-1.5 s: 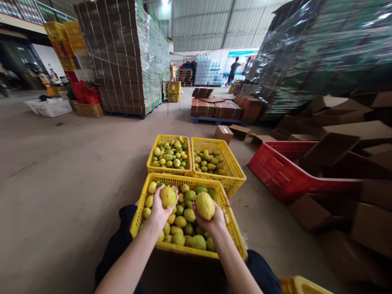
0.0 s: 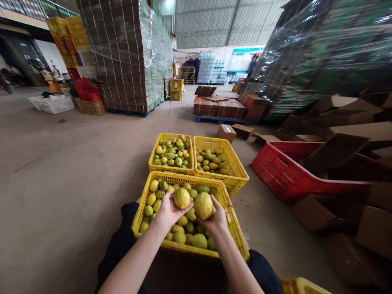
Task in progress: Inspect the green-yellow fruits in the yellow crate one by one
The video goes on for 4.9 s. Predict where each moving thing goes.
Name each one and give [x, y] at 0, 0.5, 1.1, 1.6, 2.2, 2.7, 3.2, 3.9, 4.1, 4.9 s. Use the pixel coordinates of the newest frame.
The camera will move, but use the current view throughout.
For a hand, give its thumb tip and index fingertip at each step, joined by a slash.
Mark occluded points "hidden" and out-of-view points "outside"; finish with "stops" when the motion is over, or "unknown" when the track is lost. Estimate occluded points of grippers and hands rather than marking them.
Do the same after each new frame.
small yellow-green lemon: [181, 198] [179, 200] [181, 203] [179, 200] [170, 193] [167, 188] [166, 190] [166, 192] [163, 189] [168, 191]
left hand: [174, 189]/[182, 189] [180, 186]/[185, 189] [180, 190]/[186, 192] [176, 186]/[183, 188] [165, 183]/[173, 183] [167, 187]/[172, 179] [162, 180]/[166, 179] [160, 183]/[168, 180] [157, 180]/[161, 179] [164, 181]/[167, 183]

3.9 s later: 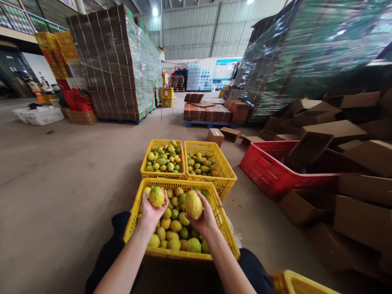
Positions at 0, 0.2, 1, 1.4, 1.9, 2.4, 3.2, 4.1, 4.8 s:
small yellow-green lemon: [157, 197] [153, 194] [158, 196] [161, 198] [166, 194] [172, 194] [168, 198] [166, 205] [170, 192]
large bumpy yellow lemon: [194, 204] [196, 203] [197, 203] [197, 204] [194, 199] [194, 197] [197, 202] [196, 212] [192, 197]
left hand: [150, 189]/[158, 185] [147, 186]/[151, 185] [154, 186]/[157, 188] [157, 191]/[165, 189] [163, 188]/[164, 188] [179, 198]/[171, 187] [165, 186]/[171, 191] [167, 188]/[171, 196] [165, 188]/[174, 186]
right hand: [196, 193]/[191, 198] [199, 194]/[192, 196] [200, 191]/[196, 195] [199, 195]/[193, 195] [195, 194]/[196, 192] [186, 200]/[199, 190] [198, 192]/[193, 193] [197, 194]/[189, 199] [198, 188]/[188, 190]

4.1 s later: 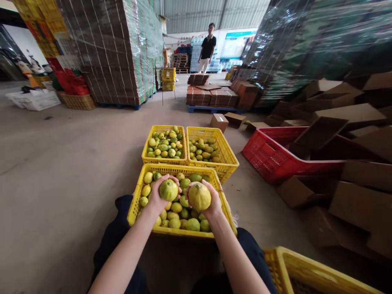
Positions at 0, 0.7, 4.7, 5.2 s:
small yellow-green lemon: [168, 190] [173, 178] hidden hidden
large bumpy yellow lemon: [199, 197] [195, 182] hidden hidden
left hand: [170, 174]/[173, 181] [167, 173]/[176, 172] [176, 185]/[176, 185] [167, 180]/[173, 176]
right hand: [200, 179]/[192, 185] [201, 174]/[191, 175] unknown

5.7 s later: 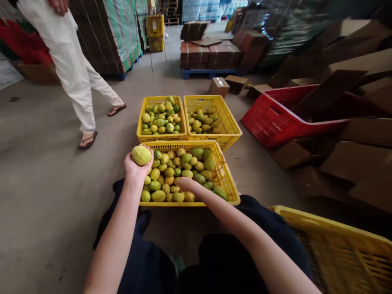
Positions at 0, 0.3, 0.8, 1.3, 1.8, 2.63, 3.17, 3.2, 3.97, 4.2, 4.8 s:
ridged pale yellow lemon: [141, 155] [135, 158] [140, 159] [145, 157] [167, 161] [181, 172] [178, 165] [178, 165] [178, 167] [175, 167] [168, 161]
large green-yellow lemon: hidden hidden hidden hidden [206, 157] [204, 172] [199, 165] stops
left hand: [134, 151]/[138, 144] [128, 153]/[132, 147] [133, 153]/[137, 146] [139, 151]/[143, 145] [161, 148]/[164, 148] [174, 152]/[179, 141] [169, 152]/[178, 147] [169, 152]/[177, 147] [175, 153]/[181, 149] [170, 155]/[173, 155] [162, 150]/[164, 152]
right hand: [176, 191]/[175, 187] [149, 186]/[151, 181] [149, 182]/[152, 179] [155, 185]/[162, 187] [212, 142]/[194, 155] [213, 154]/[195, 151] stops

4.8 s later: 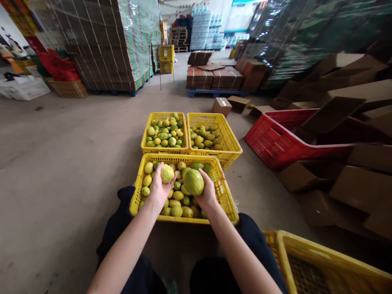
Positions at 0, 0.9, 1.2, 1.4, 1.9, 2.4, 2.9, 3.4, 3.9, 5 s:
ridged pale yellow lemon: [167, 173] [173, 175] [183, 183] [178, 179] [179, 183] [170, 176] [180, 184] [177, 188] [174, 184] [156, 173]
large green-yellow lemon: [194, 181] [201, 179] [203, 180] [203, 180] [205, 181] [207, 182] [193, 190] [191, 192] [192, 189] [190, 182]
left hand: [162, 162]/[164, 164] [171, 163]/[177, 163] [178, 170]/[181, 170] [174, 169]/[179, 165] [175, 165]/[184, 162] [166, 162]/[171, 163] [185, 175]/[187, 177] [177, 171]/[182, 180] [173, 169]/[175, 175] [150, 162]/[155, 164]
right hand: [196, 167]/[194, 169] [203, 164]/[195, 168] [197, 167]/[194, 162] [180, 180]/[183, 165] [174, 194]/[180, 171] [213, 164]/[202, 172] [191, 174]/[189, 182] [190, 177]/[186, 184] [192, 175]/[189, 181] [188, 171]/[188, 173]

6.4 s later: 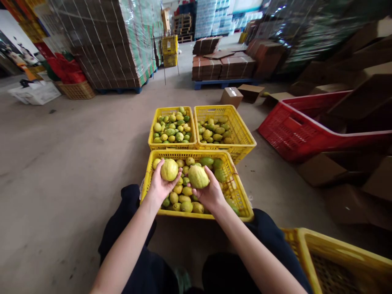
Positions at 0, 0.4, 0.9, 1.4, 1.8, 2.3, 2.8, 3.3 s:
ridged pale yellow lemon: [169, 170] [171, 171] [171, 170] [174, 166] [180, 171] [181, 168] [173, 175] [177, 179]
left hand: [164, 159]/[173, 162] [164, 162]/[173, 162] [165, 163]/[175, 163] [181, 167]/[169, 158] [184, 175]/[181, 160] [187, 177]/[177, 159] [167, 162]/[179, 165] [170, 167]/[179, 168]
right hand: [200, 166]/[191, 168] [200, 168]/[190, 170] [200, 170]/[192, 172] [194, 170]/[194, 169] [192, 177]/[198, 163] [194, 175]/[204, 165] [195, 172]/[198, 163] [188, 175]/[188, 163]

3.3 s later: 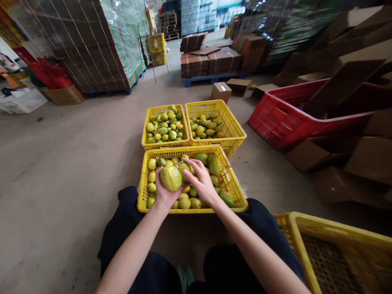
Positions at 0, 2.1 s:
large green-yellow lemon: [186, 171] [195, 164]
right hand: [180, 173]/[180, 161] [190, 172]/[196, 153]

